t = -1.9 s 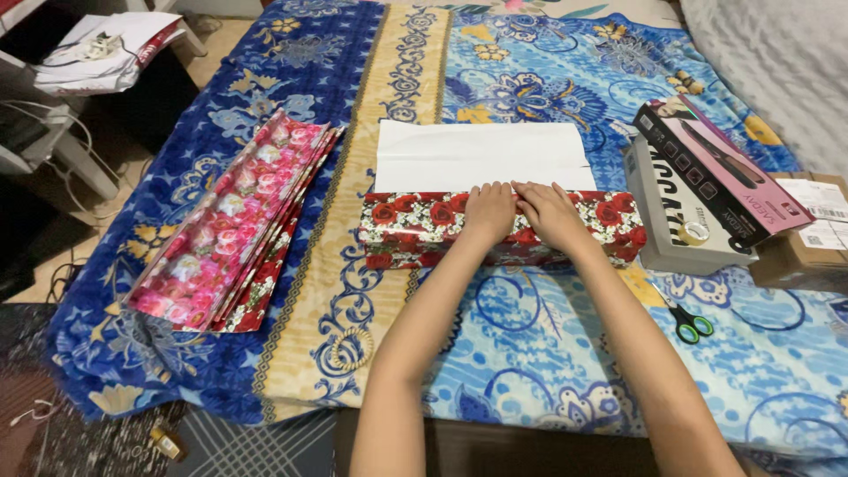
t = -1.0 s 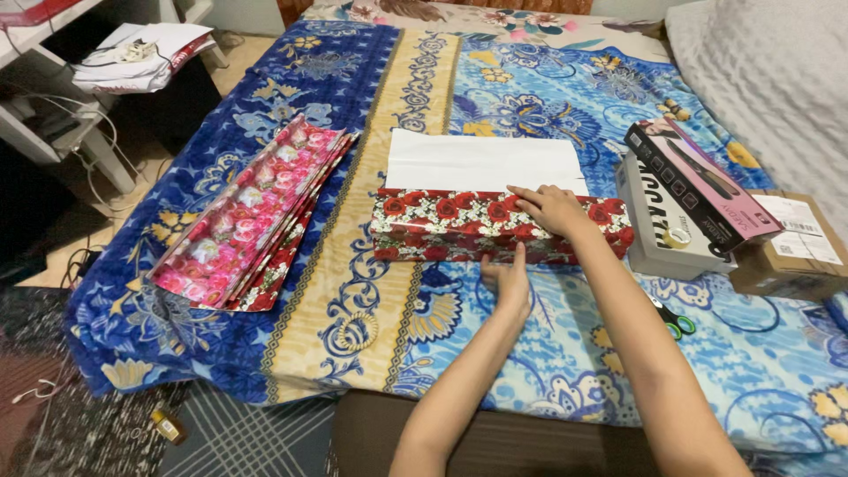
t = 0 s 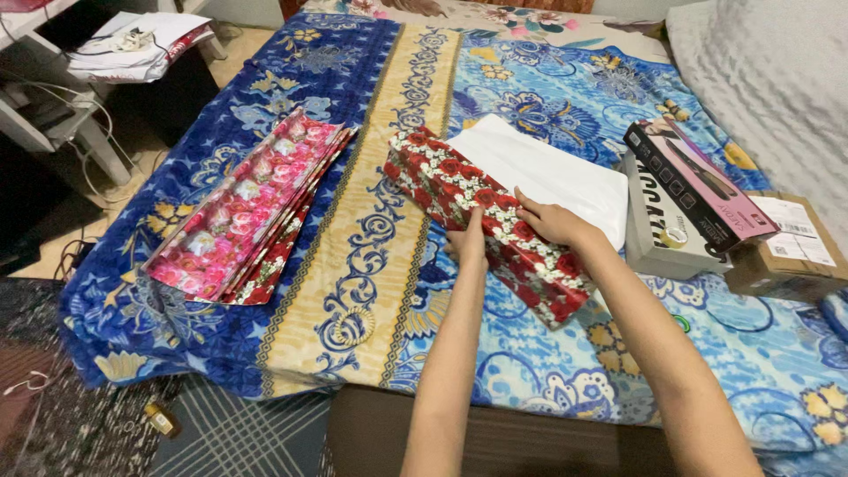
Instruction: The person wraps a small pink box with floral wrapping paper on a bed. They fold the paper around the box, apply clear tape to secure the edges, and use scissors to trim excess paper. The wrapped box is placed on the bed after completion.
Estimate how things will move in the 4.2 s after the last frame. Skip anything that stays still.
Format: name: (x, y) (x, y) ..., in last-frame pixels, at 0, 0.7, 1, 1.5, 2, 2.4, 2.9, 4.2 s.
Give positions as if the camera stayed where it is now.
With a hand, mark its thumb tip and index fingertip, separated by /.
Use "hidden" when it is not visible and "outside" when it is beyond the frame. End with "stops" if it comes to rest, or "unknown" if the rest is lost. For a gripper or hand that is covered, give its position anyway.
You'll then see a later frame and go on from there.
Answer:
red rose floral wrapping paper sheet: (509, 205) (502, 226) (502, 226) (504, 228) stops
left hand: (481, 208)/(452, 232) (461, 212)/(413, 189) (472, 223)/(414, 200) (474, 226)/(418, 208) (475, 226)/(418, 208) (475, 227)/(419, 209) (476, 228)/(421, 211) (476, 215)/(424, 206)
right hand: (520, 214)/(514, 191) (467, 213)/(482, 191) (480, 222)/(473, 221) (494, 238)/(484, 227) (492, 237)/(480, 222) (491, 242)/(484, 224) (596, 236)/(613, 222) (489, 233)/(482, 219)

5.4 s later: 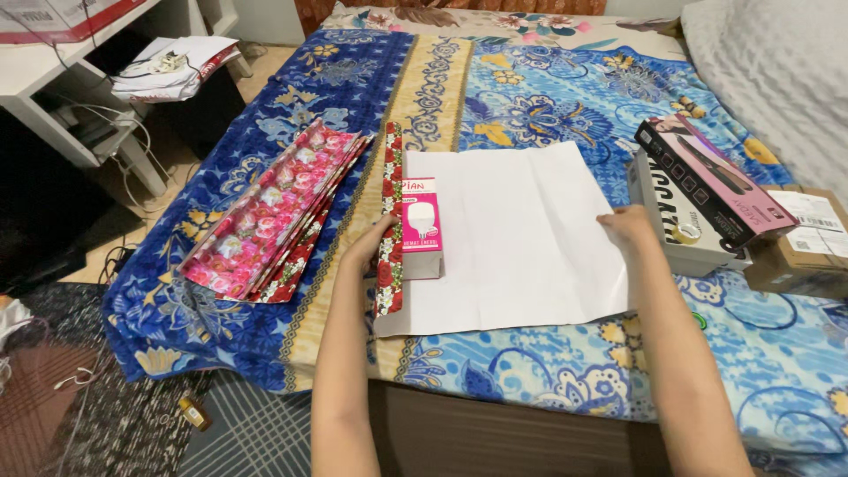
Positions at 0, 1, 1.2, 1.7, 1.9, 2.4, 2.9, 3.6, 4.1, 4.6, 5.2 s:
red rose floral wrapping paper sheet: (493, 238) (505, 216) (500, 217) (505, 218) (507, 219) (506, 187) (463, 214) (431, 224) (431, 222) (451, 210) (466, 235)
small pink light bulb box: (419, 225) (462, 213) (464, 216) (469, 215) (470, 216) (478, 214) (488, 224) hidden hidden hidden hidden
left hand: (397, 218)/(406, 228) (442, 216)/(450, 219) (448, 218)/(443, 219) (449, 216)/(435, 224) (450, 217)/(433, 226) (460, 219)/(429, 230) (465, 215)/(432, 223) (449, 237)/(433, 233) (444, 231)/(435, 226) (435, 218)/(431, 210) (497, 239)/(469, 201)
right hand: (595, 217)/(605, 217) (483, 221)/(481, 215) (481, 218)/(487, 212) (524, 235)/(552, 198) (553, 233)/(561, 218) (554, 120)/(563, 118) (438, 175)/(438, 169) (434, 172)/(426, 169) (465, 219)/(459, 194) (486, 194)/(484, 177) (492, 240)/(483, 231)

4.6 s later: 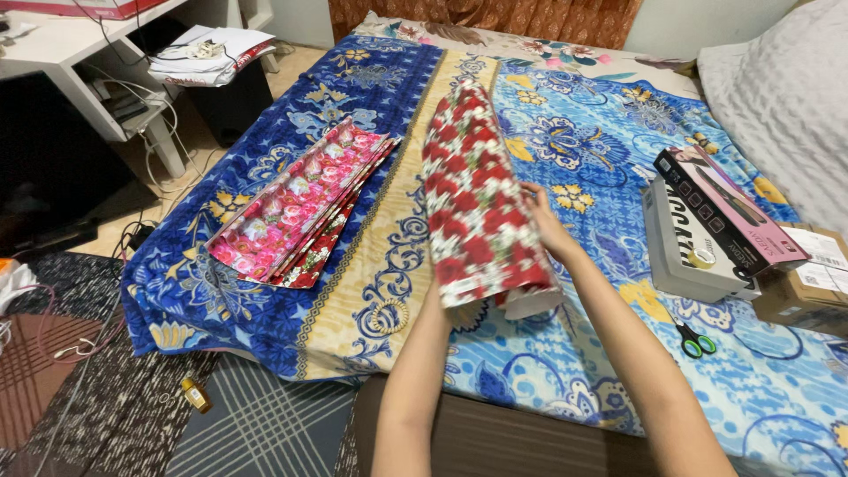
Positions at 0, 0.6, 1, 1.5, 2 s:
red rose floral wrapping paper sheet: (485, 212) (497, 238) (512, 244) (512, 242) (531, 245)
left hand: (469, 218)/(464, 210) (531, 244)/(505, 204) (535, 251)/(510, 211) stops
right hand: (523, 200)/(521, 183) (521, 246)/(511, 236) (578, 226)/(578, 231) (547, 253)/(570, 222) (596, 260)/(605, 262)

